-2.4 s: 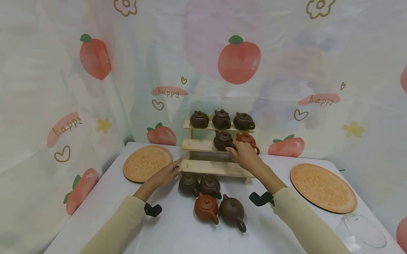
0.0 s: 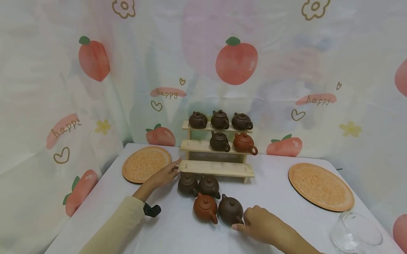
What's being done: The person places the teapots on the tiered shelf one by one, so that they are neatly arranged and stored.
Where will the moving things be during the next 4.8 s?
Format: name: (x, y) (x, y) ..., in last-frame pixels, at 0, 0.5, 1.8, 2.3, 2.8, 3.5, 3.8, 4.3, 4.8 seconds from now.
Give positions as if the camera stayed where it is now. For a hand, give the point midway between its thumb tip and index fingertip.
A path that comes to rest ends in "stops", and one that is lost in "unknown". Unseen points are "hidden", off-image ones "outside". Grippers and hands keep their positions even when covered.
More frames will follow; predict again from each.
round brown clay teapot: (230, 210) (231, 210) (235, 206) (235, 198) (230, 181) (210, 160) (204, 151) (200, 143) (198, 140)
right hand: (247, 226) (245, 224) (251, 218) (252, 209) (247, 194) (227, 171) (219, 162) (212, 152) (209, 149)

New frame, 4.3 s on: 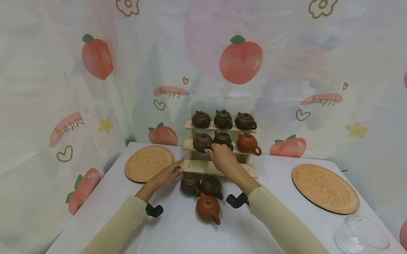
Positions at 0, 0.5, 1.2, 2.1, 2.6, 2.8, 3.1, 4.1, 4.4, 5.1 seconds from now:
dark brown clay teapot: (211, 186) (211, 186) (211, 186) (211, 186) (211, 186) (212, 186) (213, 187) (237, 198) (240, 199) (246, 178)
right hand: (215, 152) (212, 149) (212, 150) (220, 182) (227, 195) (227, 196) (229, 196) (254, 209) (258, 210) (264, 190)

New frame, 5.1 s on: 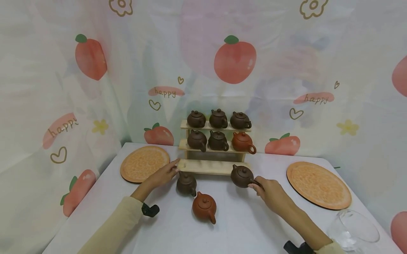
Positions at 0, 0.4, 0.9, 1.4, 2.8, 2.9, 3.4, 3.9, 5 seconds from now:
dark brown clay teapot: (242, 176) (245, 168) (245, 165) stops
red clay teapot: (204, 207) (204, 207) (204, 207) (204, 207) (204, 207) (204, 207) (205, 207) (211, 207) (222, 193)
right hand: (259, 188) (261, 180) (260, 175) (259, 175) (220, 218) (219, 221) (222, 219) (229, 217) (239, 203)

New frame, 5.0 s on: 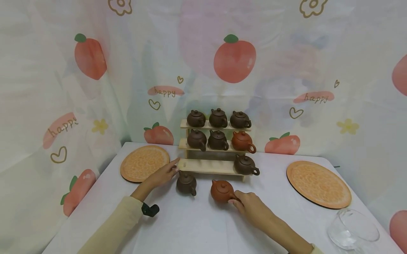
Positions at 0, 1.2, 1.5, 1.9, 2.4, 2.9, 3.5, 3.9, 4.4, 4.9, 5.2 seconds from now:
red clay teapot: (222, 192) (218, 162) stops
right hand: (239, 202) (232, 172) (231, 172) (231, 172) (231, 173) (233, 180) (207, 196) (198, 196) (199, 194) (204, 196) (207, 196)

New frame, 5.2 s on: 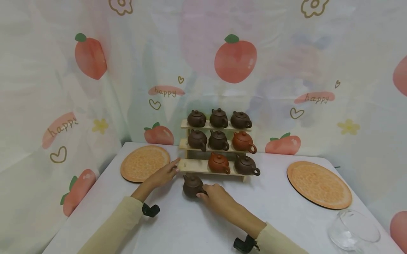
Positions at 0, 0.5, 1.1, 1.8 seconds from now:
dark brown clay teapot: (193, 187) (194, 173) (194, 165) hidden
right hand: (208, 196) (209, 184) (206, 173) unknown

